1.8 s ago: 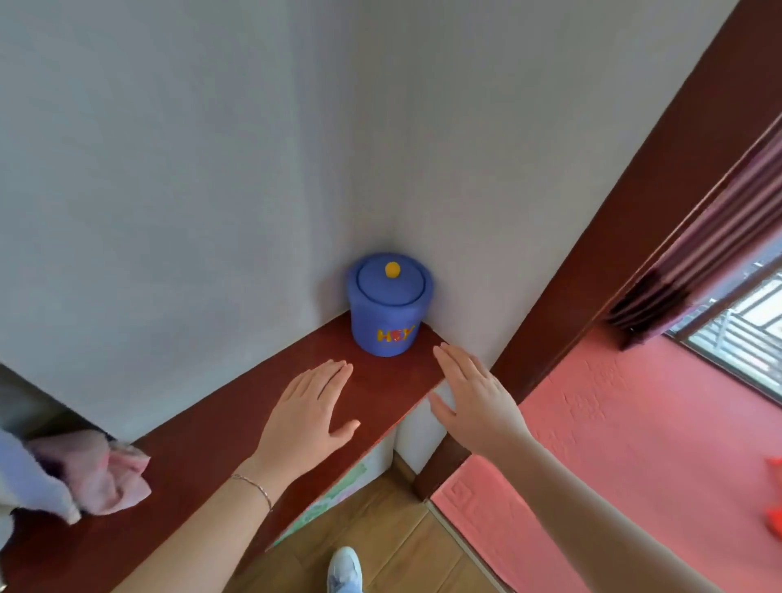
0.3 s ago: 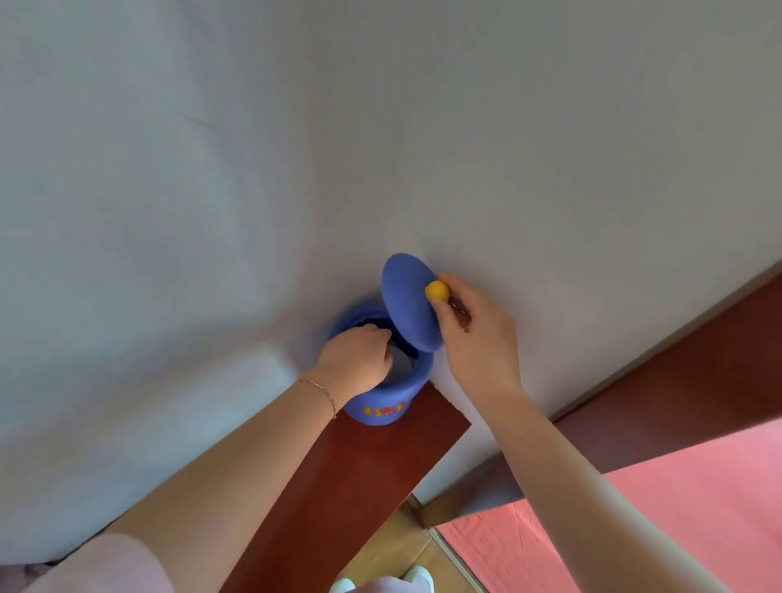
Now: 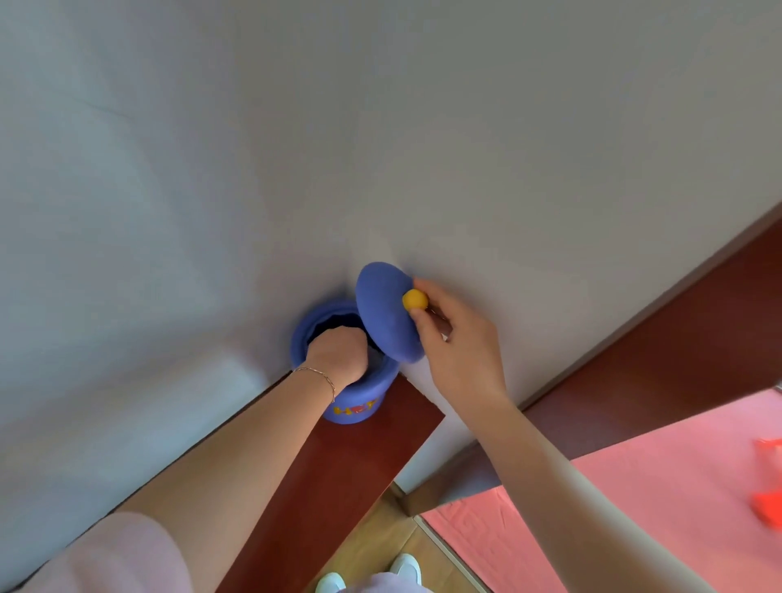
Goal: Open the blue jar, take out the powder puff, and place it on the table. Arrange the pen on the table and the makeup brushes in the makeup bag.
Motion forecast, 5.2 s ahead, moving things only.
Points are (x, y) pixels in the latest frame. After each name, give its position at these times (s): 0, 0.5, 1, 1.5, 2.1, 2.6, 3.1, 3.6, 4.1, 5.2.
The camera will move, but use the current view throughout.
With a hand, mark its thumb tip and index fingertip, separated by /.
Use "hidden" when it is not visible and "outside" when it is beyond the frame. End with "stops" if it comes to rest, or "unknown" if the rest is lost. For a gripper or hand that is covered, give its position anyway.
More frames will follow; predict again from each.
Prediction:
blue jar lid with yellow knob: (390, 312) (383, 314) (340, 314) (337, 348) (334, 347) (348, 343) (348, 343) hidden hidden hidden
round white powder puff box: hidden hidden (262, 355) (210, 502) (218, 506) (208, 516) (208, 516) (208, 516) (208, 516) hidden
left hand: (356, 341)/(354, 354) (352, 323)/(351, 347) (235, 332)/(241, 313) (182, 480)/(193, 462) (187, 493)/(196, 477) (198, 497)/(188, 483) outside outside unknown
right hand: (414, 301)/(409, 281) (406, 303)/(401, 284) (360, 300)/(356, 283) (353, 333)/(350, 316) (352, 345)/(351, 325) (320, 401)/(314, 362) (173, 592)/(146, 534) outside outside outside

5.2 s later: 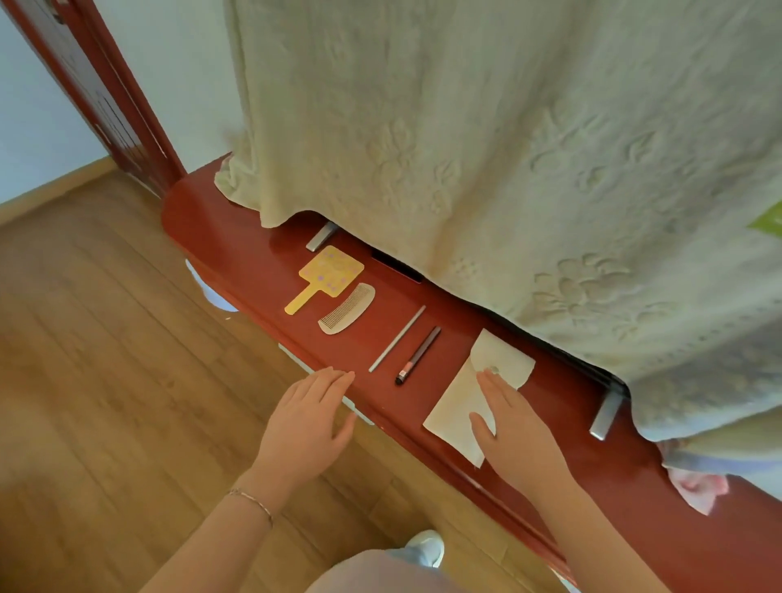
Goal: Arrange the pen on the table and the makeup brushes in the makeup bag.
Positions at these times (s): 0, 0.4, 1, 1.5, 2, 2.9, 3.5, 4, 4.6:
thin white makeup pen: (397, 339) (397, 339) (404, 329) (409, 318) (376, 322) (369, 324) (383, 320) (382, 315) (373, 325)
small white pen cap: hidden hidden hidden hidden hidden (419, 306) (407, 295) (407, 301) (416, 290)
left hand: (353, 412)/(349, 386) (406, 371)/(407, 338) (400, 334)/(395, 328) (397, 335)/(411, 318) (368, 338)/(387, 318) (361, 338)/(375, 327) (369, 354)/(379, 337) (371, 352)/(380, 333) (426, 360)/(418, 341)
right hand: (469, 406)/(477, 361) (493, 399)/(503, 355) (444, 355)/(449, 323) (438, 307)/(432, 308) (408, 288)/(395, 300) (424, 291)/(422, 290) (409, 293)/(414, 295) (408, 305)/(412, 300) (433, 327)/(440, 336)

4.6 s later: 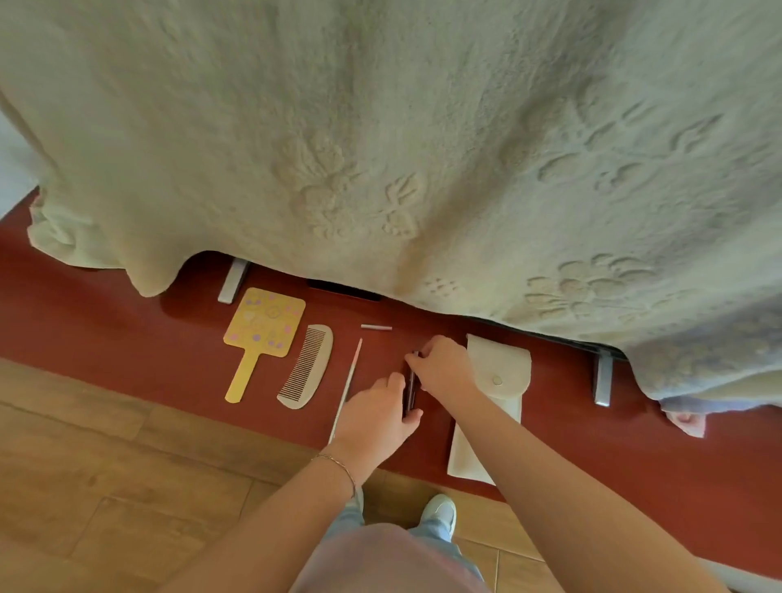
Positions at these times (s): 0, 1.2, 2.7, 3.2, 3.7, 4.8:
dark makeup pen: (411, 389) (401, 375) (395, 383) (405, 390) stops
cream makeup brush pouch: (494, 394) (494, 394) (494, 394) (494, 394) (494, 421) (484, 460)
left hand: (423, 400)/(403, 376) (396, 395)/(385, 390) (405, 399)/(379, 396) (478, 409)/(457, 377) (501, 415)/(458, 365) (481, 453)/(479, 414)
right hand: (411, 351)/(421, 357) (408, 352)/(402, 358) (420, 342)/(427, 325) (505, 401)/(494, 348) (502, 386)/(487, 379) (520, 379)/(523, 371)

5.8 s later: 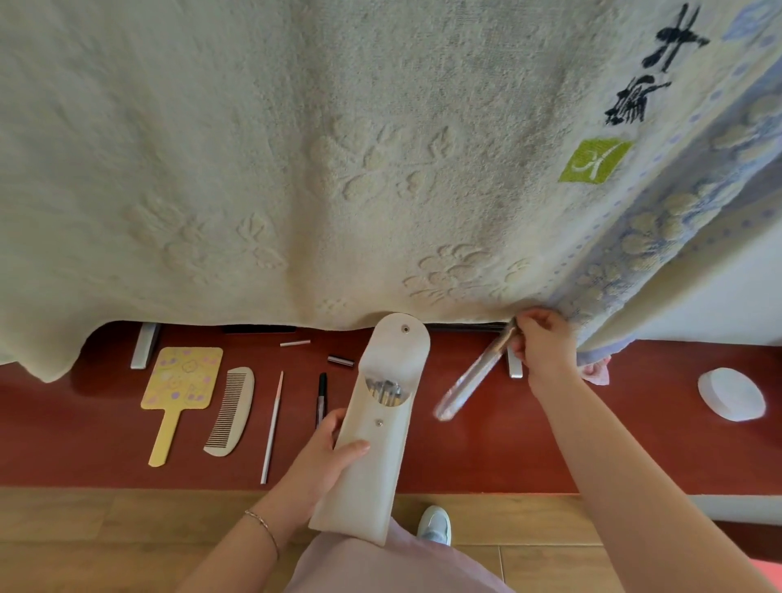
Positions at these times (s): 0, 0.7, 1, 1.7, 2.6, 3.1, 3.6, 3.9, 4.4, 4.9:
cream makeup brush pouch: (373, 446) (385, 445) (386, 448) (384, 457) (377, 452) (376, 450) (378, 440) (378, 438) (388, 428) (392, 420)
makeup brush in clear sleeve: (477, 372) (464, 393) stops
makeup brush in clear sleeve: hidden hidden hidden (429, 383) (431, 424) (426, 444) stops
left hand: (376, 443)/(365, 414) (388, 442)/(376, 413) (389, 448)/(379, 418) (387, 455)/(381, 425) (382, 449)/(369, 422) (374, 440)/(373, 419) (378, 420)/(375, 399) (377, 394)/(379, 394) (387, 382)/(388, 378) (395, 377)/(386, 367)
right hand: (520, 320)/(520, 317) (440, 358)/(436, 361) (401, 393)/(405, 379) (456, 342)/(451, 345) (443, 358)/(444, 357) (411, 366)/(405, 352) (405, 399)/(388, 393) (408, 400)/(388, 393) (397, 381)/(397, 375) (401, 378)/(401, 374)

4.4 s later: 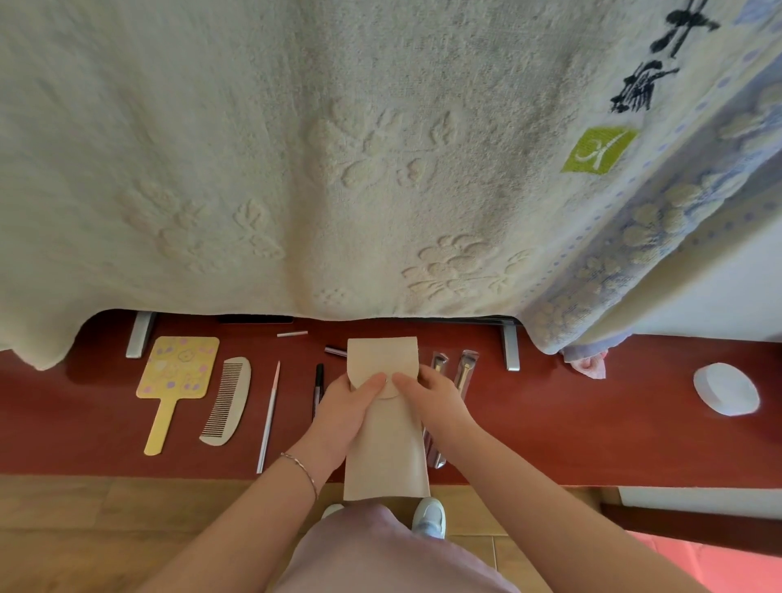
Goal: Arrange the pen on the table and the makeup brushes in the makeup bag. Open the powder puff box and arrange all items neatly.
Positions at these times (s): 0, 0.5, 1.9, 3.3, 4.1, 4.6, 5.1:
round white powder puff box: (726, 389) (726, 389) (726, 389) (726, 389) (726, 389) (730, 389) (751, 397)
cream makeup brush pouch: (385, 419) (389, 411) (387, 392) stops
left hand: (384, 373)/(385, 370) (393, 368)/(383, 359) (383, 447)/(383, 398) (671, 463)/(673, 425) (697, 424)/(684, 391) (708, 403)/(701, 399) (730, 373)/(725, 379)
right hand: (394, 372)/(394, 366) (398, 370)/(398, 365) (404, 363)/(420, 339) (765, 539)/outside (733, 405)/(745, 359) (731, 398)/(727, 354) (756, 413)/(744, 356)

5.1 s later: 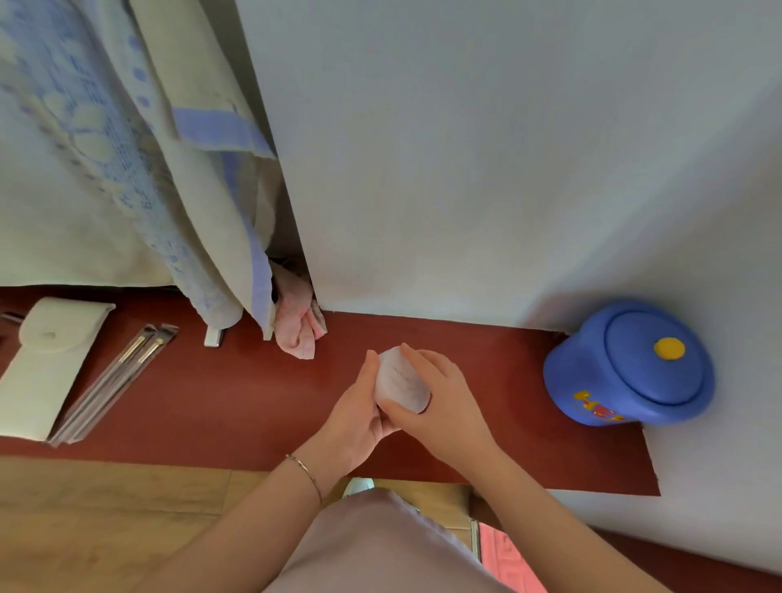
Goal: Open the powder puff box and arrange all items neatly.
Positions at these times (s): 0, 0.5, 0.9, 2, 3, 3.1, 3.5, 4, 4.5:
round white powder puff box: (401, 380) (382, 387) (309, 404) (228, 386) (240, 384) stops
makeup brush in clear sleeve: (123, 384) (123, 384) (123, 384) (123, 384) (103, 357) (102, 358) (98, 376) (84, 376) (67, 370)
makeup brush in clear sleeve: (104, 384) (104, 384) (104, 384) (104, 384) (110, 360) (108, 360) (94, 359) (103, 360) (96, 360)
left hand: (375, 353)/(410, 362) (339, 358)/(387, 378) (254, 405)/(273, 402) (169, 393)/(170, 413) (115, 390)/(135, 367) (116, 390)/(135, 364) (111, 385)/(128, 354) (116, 400)/(134, 361) (118, 402)/(136, 362)
right hand: (385, 397)/(400, 336) (422, 342)/(415, 349) (344, 355)/(338, 364) (243, 339)/(253, 355) (103, 400)/(114, 362) (107, 404)/(117, 366) (126, 411)/(131, 366) (123, 410)/(141, 360) (120, 408)/(147, 356)

